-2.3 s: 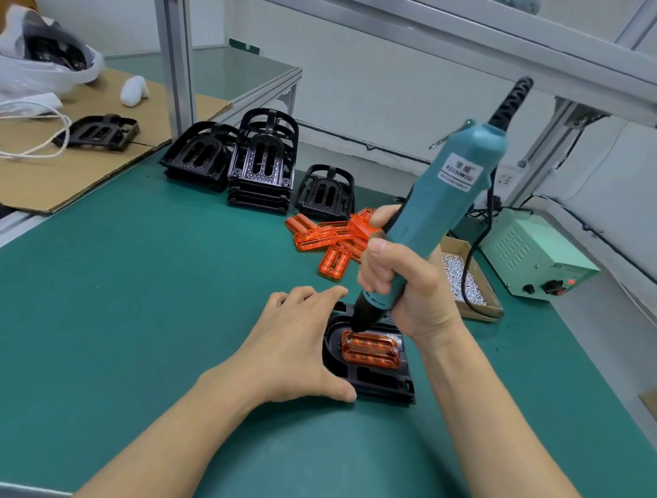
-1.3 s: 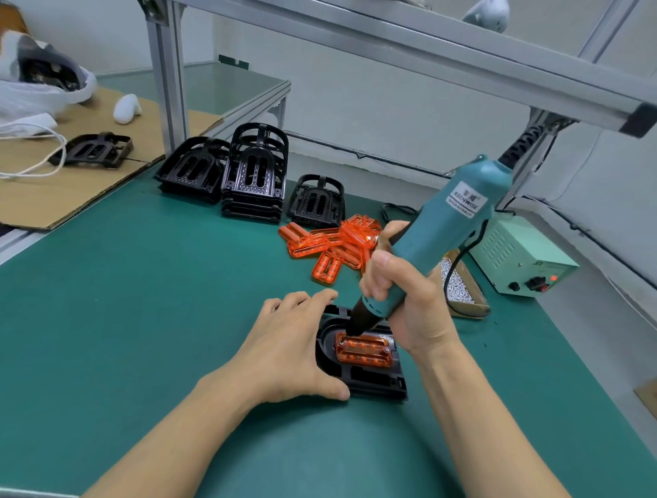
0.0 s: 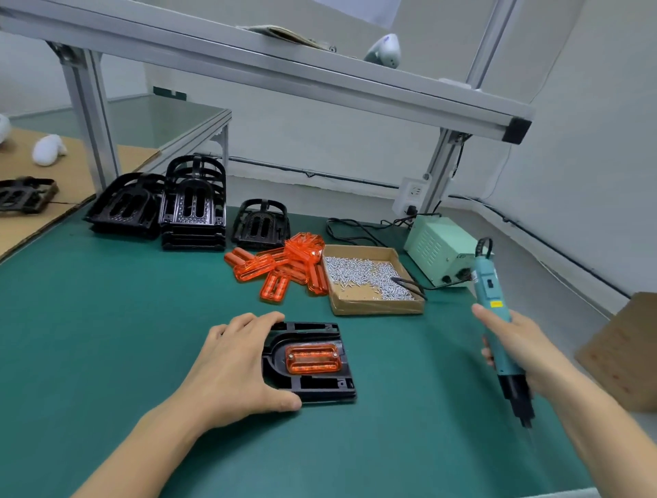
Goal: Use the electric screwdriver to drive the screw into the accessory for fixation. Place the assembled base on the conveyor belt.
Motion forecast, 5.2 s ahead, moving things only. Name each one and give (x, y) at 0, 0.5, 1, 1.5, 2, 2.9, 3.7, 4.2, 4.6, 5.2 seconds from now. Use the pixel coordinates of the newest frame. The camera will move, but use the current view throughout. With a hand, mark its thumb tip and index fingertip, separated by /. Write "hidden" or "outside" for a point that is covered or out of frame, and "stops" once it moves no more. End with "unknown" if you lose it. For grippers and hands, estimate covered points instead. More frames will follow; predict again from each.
teal electric screwdriver: (500, 334) (480, 352) (467, 354) (407, 288) stops
black base with orange reflector: (300, 361) (300, 361) (301, 362) (302, 363) (300, 365) (84, 324) outside outside outside outside
left hand: (302, 405)/(284, 307) (302, 403)/(287, 306) (303, 403)/(286, 306) (303, 404)/(286, 306) (296, 406)/(283, 301) (34, 325)/outside outside outside outside outside
right hand: (473, 307)/(481, 324) (454, 326)/(482, 349) (448, 313)/(479, 320) (312, 332)/(304, 299) (296, 332)/(284, 312) (80, 300)/(88, 279) outside outside outside outside

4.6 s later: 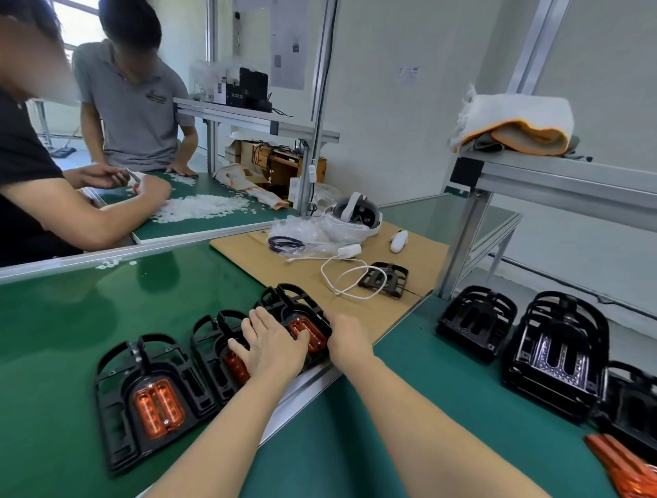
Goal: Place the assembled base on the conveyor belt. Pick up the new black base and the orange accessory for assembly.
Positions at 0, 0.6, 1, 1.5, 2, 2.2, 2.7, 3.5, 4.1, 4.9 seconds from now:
black plastic base: (630, 400) (630, 400) (630, 400) (630, 400) (630, 400) (630, 400) (638, 400) outside outside outside
left hand: (302, 325)/(251, 305) (302, 324)/(260, 299) (338, 335)/(312, 305) (459, 392)/(436, 350) (632, 476)/(594, 418) (613, 474)/(583, 419) (592, 473)/(567, 431) (598, 474)/(568, 437) (636, 436)/(616, 396) outside
right hand: (333, 336)/(319, 325) (329, 343)/(324, 307) (361, 359)/(362, 321) (472, 405)/(479, 363) outside outside (643, 440)/(640, 427) outside outside outside

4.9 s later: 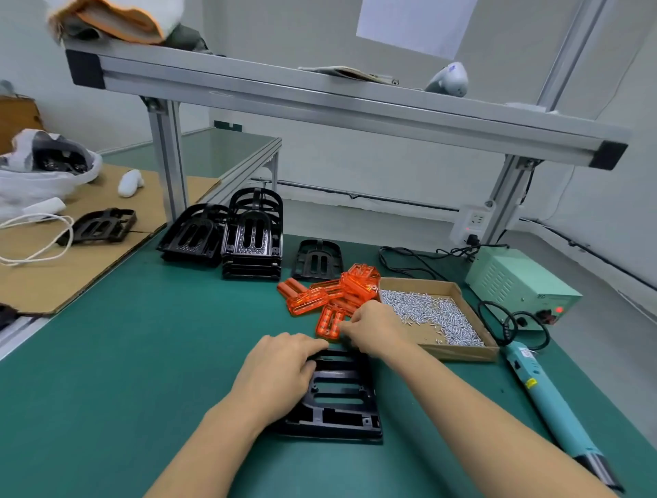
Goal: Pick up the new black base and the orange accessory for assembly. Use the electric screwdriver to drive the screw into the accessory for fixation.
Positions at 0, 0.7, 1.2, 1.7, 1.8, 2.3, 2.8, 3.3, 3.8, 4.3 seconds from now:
black plastic base: (323, 395) (322, 401) (322, 401) (322, 401) (322, 401) (317, 397) (317, 398) (317, 397) (337, 398) (334, 401)
orange reflector: (330, 323) (337, 338) (348, 344) (345, 349) (351, 358) (346, 379) (340, 388) (339, 390) (357, 393) (357, 394)
left hand: (314, 349)/(333, 329) (312, 325)/(326, 301) (324, 338)/(333, 325) (340, 339)/(359, 305) (351, 336)/(367, 321) (307, 346)/(326, 347) (321, 372)/(336, 361) (334, 386)/(338, 372) (350, 373)/(355, 361) (405, 316)/(411, 318)
right hand: (338, 322)/(351, 337) (345, 335)/(355, 347) (354, 335)/(366, 348) (355, 337)/(365, 345) (361, 330)/(363, 323) (362, 363)/(367, 377) (351, 367)/(359, 376) (355, 369)/(356, 368) (513, 379)/(538, 343) (530, 394)/(548, 390)

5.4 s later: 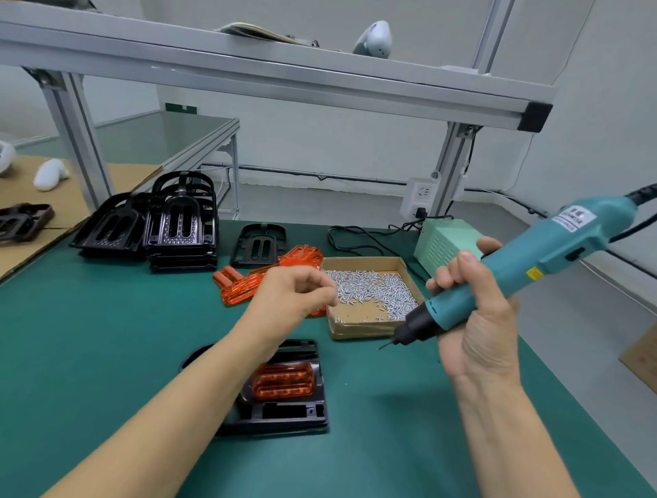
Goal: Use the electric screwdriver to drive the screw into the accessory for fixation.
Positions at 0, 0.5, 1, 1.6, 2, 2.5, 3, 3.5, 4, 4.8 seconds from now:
teal electric screwdriver: (518, 267) (388, 276) (348, 274) (327, 279) (328, 277) (305, 265) (277, 270) (261, 274) (281, 272) (409, 275)
orange reflector: (282, 381) (282, 381) (282, 381) (282, 381) (282, 381) (294, 382) stops
small silver screw: (337, 299) (293, 339) (291, 338) (297, 340) (290, 342) (308, 371) (302, 374) stops
left hand: (338, 298)/(340, 296) (280, 341)/(287, 330) (281, 341)/(290, 336) (287, 343)/(293, 341) (282, 338)/(287, 321) (260, 376)/(310, 376) (265, 374)/(310, 378) (284, 425)/(280, 335) stops
right hand: (456, 255)/(475, 243) (395, 245)/(414, 238) (388, 247)/(406, 240) (373, 254)/(392, 239) (371, 249)/(385, 235) (324, 267)/(337, 246) (303, 274)/(312, 255) (287, 288)/(291, 261) (294, 297)/(300, 276) (395, 254)/(412, 241)

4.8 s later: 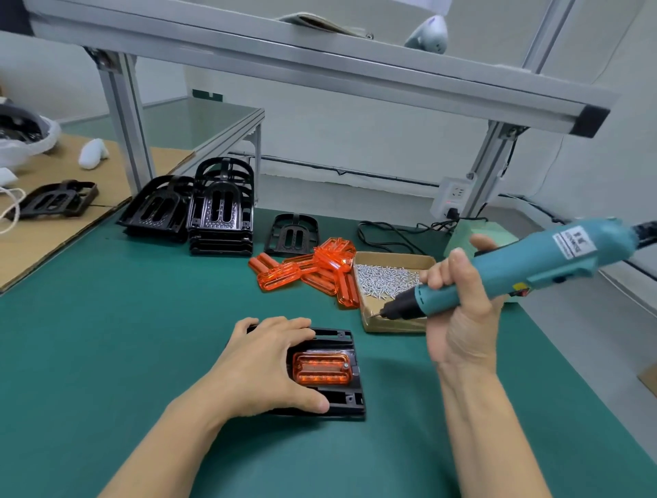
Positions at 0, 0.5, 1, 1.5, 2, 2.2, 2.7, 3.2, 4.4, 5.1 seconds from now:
teal electric screwdriver: (513, 269) (539, 285) (544, 292) (540, 291) (540, 292) (540, 291) (555, 294) (534, 277) (494, 279) (495, 273)
small silver screw: hidden hidden hidden hidden hidden hidden (387, 286) (337, 307) (323, 300) (328, 302)
left hand: (331, 407)/(320, 322) (365, 287)/(366, 282) (374, 282)/(374, 282) (371, 284)/(375, 284) (372, 284)/(368, 274) (365, 282)/(372, 282) (391, 286)/(394, 293) (343, 317)/(340, 318) (330, 303)/(328, 308) (324, 307)/(331, 307)
right hand: (448, 252)/(467, 239) (473, 262)/(497, 255) (481, 268)/(504, 268) (475, 270)/(489, 273) (478, 269)/(503, 263) (476, 269)/(502, 263) (489, 268)/(514, 261) (504, 242)/(516, 236) (449, 253)/(469, 246) (462, 238)/(482, 234)

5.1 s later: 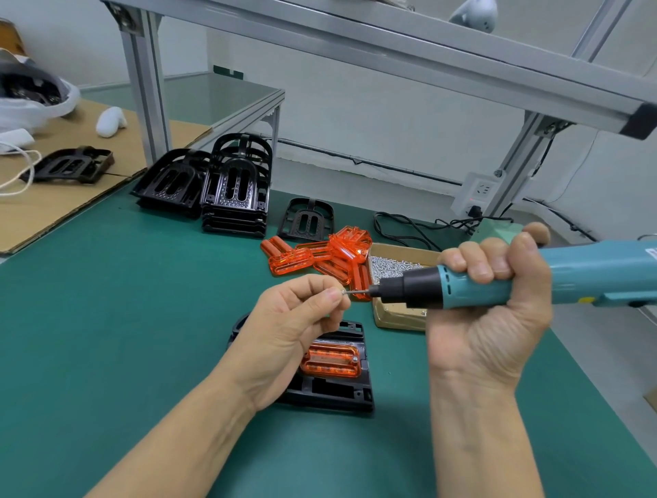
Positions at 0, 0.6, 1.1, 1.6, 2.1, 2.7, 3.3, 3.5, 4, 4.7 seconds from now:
teal electric screwdriver: (539, 277) (521, 272) (539, 273) (520, 285) (537, 296) (562, 302) (551, 290) (549, 287) (539, 285) (539, 271)
black plastic base: (308, 366) (308, 366) (308, 366) (308, 366) (320, 331) (329, 291) (335, 387) stops
orange reflector: (331, 360) (331, 360) (331, 360) (331, 360) (345, 347) (352, 306) (359, 383) stops
small silver screw: (345, 293) (342, 291) hidden hidden hidden hidden (308, 313) (308, 313) (311, 316) (339, 306)
left hand: (342, 297)/(349, 298) (356, 305)/(357, 313) (282, 274)/(284, 280) (292, 356)/(296, 295) (298, 343)/(309, 334) (300, 296)/(321, 277) (298, 301)/(312, 295) (307, 307)/(322, 304) (313, 315)/(313, 315) (335, 320)/(344, 307)
right hand: (504, 236)/(528, 233) (471, 237)/(497, 231) (510, 227)/(532, 232) (486, 251)/(511, 248) (507, 257)/(536, 256) (559, 259)/(592, 260) (517, 255)/(547, 252) (506, 254)/(535, 247) (495, 253)/(523, 246) (493, 238)/(521, 225)

